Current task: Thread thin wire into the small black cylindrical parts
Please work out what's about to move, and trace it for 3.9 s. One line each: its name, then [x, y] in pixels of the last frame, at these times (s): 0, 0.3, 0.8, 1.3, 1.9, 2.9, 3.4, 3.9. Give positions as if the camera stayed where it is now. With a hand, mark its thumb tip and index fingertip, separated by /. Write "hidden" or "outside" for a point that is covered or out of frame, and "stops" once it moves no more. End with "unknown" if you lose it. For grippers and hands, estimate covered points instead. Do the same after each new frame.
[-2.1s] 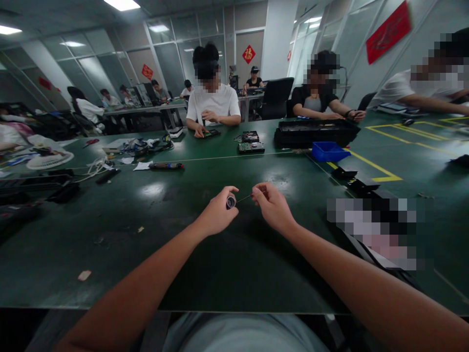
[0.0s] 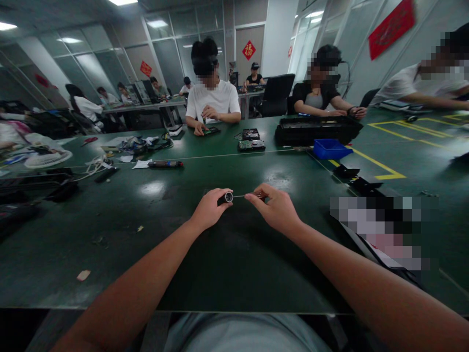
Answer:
black cylindrical part with silver rim: [226, 198] [226, 198] [227, 198] [227, 198] [230, 200] [229, 202] [234, 205] [229, 200]
thin red-handled screwdriver: [248, 196] [249, 197] [249, 197] [249, 192] [254, 192] stops
left hand: [230, 203]/[233, 192] [231, 203]/[233, 192] [231, 203]/[234, 193] [232, 203]/[235, 192] [233, 205]/[237, 194] [238, 206]/[235, 198] [240, 211]/[238, 205] [235, 202]/[236, 199]
right hand: [247, 195]/[252, 200] [247, 200]/[245, 197] [248, 198]/[244, 190] [252, 189]/[253, 190] [263, 179]/[260, 186] stops

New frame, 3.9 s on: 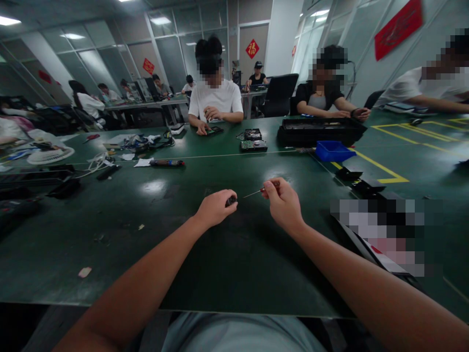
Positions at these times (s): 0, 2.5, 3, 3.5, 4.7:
black cylindrical part with silver rim: [231, 200] [47, 220] [47, 218] hidden [231, 206]
thin red-handled screwdriver: [259, 192] [257, 194] [257, 194] [256, 195] [254, 203]
left hand: [237, 203]/[237, 200] [52, 220]/[47, 213] [48, 219]/[47, 212] unknown
right hand: [267, 182]/[264, 187] [262, 183]/[261, 190] [261, 184]/[260, 190] [262, 184]/[260, 190] [255, 189]/[257, 198]

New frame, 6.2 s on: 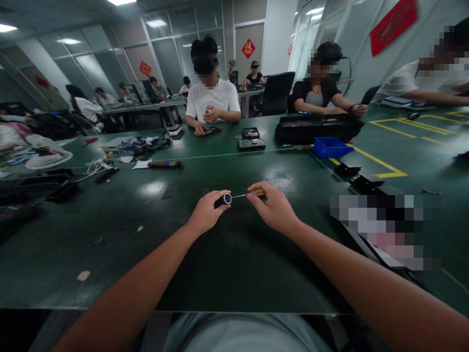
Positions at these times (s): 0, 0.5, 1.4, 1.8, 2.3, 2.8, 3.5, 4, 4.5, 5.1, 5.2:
right hand: [248, 195]/[249, 194] [250, 192]/[246, 190] [261, 177]/[260, 186] [257, 182]/[254, 186] [255, 183]/[254, 189] [248, 189]/[256, 201] [253, 189]/[247, 190] [253, 188]/[249, 186] [255, 186]/[254, 187] [260, 180]/[258, 186] [258, 181]/[256, 187]

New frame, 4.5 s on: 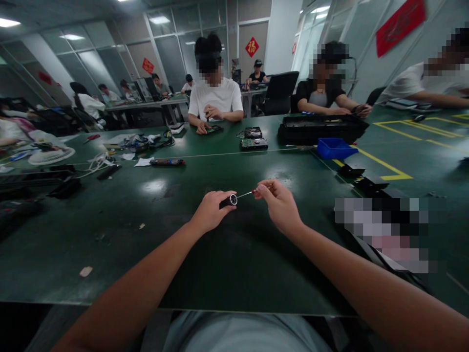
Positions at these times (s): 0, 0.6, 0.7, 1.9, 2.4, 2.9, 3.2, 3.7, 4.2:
right hand: [259, 186]/[258, 187] [264, 180]/[262, 186] [262, 181]/[259, 187] [262, 181]/[259, 187] [254, 191]/[252, 190] [258, 189]/[251, 191] [259, 186]/[257, 186] [267, 178]/[264, 185] [260, 184]/[258, 189]

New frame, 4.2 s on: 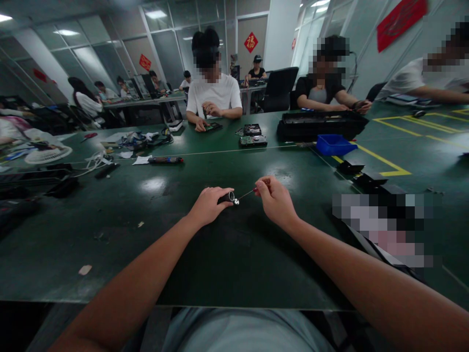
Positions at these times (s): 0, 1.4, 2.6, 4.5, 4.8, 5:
black cylindrical part with silver rim: [227, 198] [225, 193] hidden [54, 209] [76, 195] [111, 185]

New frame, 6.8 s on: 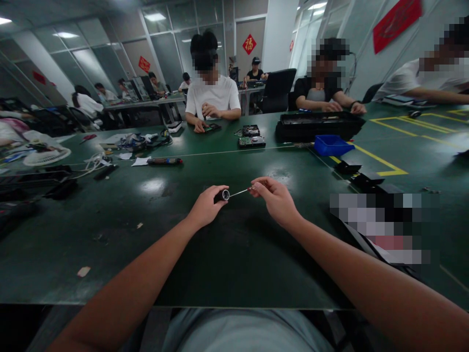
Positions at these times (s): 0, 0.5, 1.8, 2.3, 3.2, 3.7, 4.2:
right hand: [254, 183]/[251, 185] [250, 186]/[251, 192] [249, 190]/[244, 190] [250, 188]/[249, 187] [257, 179]/[255, 184] [249, 186]/[255, 194] [251, 184]/[249, 194]

